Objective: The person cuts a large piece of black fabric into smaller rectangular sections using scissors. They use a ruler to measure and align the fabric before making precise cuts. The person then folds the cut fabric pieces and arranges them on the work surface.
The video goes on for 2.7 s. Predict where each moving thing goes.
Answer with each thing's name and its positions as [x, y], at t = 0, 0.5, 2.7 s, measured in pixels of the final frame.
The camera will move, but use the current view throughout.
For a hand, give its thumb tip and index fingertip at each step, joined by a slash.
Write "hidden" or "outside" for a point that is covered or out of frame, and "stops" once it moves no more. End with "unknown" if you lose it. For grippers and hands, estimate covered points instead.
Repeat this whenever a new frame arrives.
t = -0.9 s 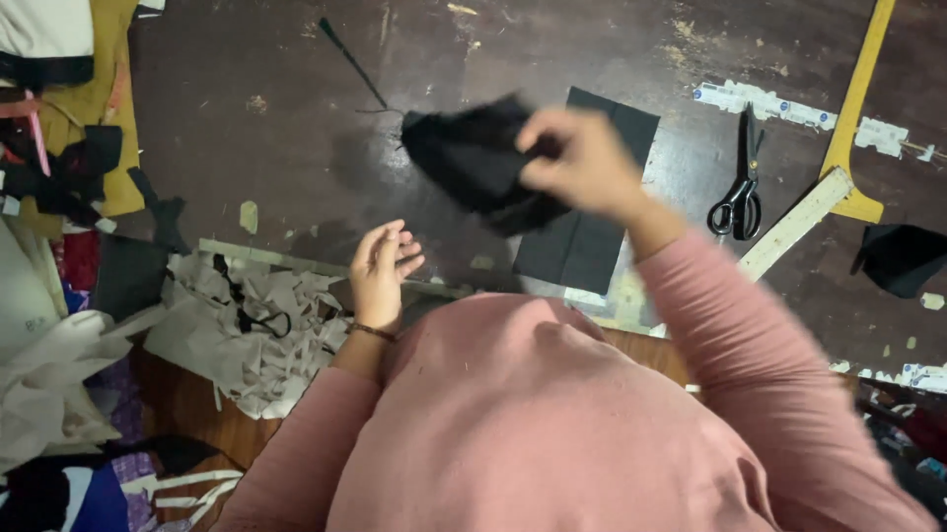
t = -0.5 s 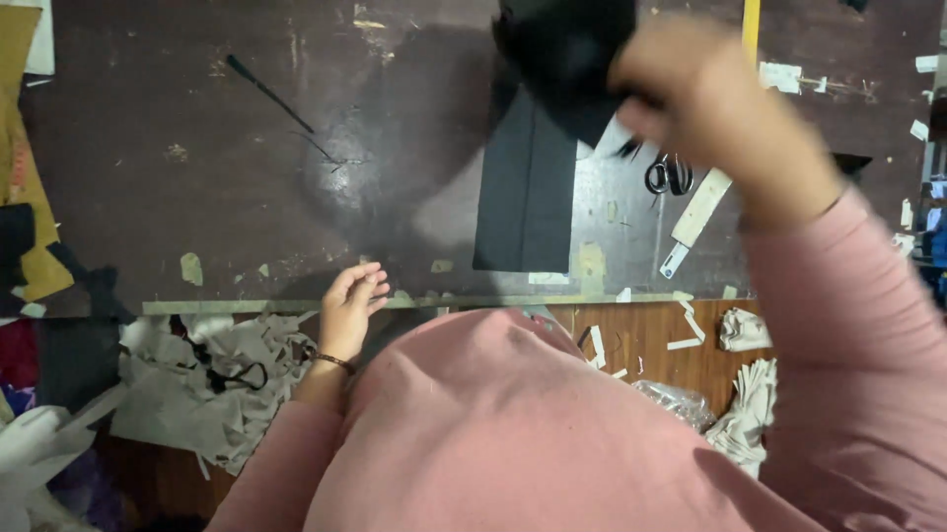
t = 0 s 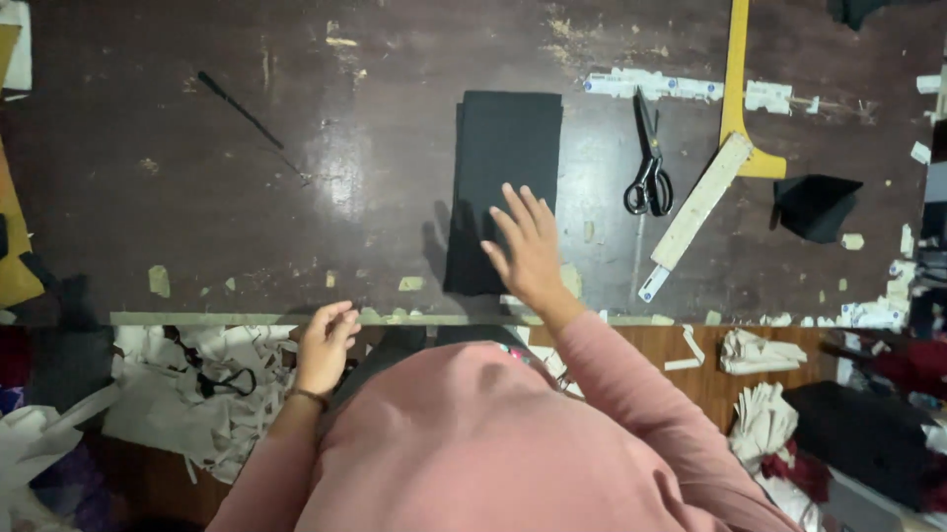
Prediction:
folded black fabric rectangle: [505, 189] [475, 180] [484, 267]
left hand: [351, 317]/[350, 306] [384, 365]/[378, 354] [477, 310]/[460, 250]
right hand: [483, 246]/[491, 217] [433, 235]/[432, 198] [588, 308]/[583, 264]

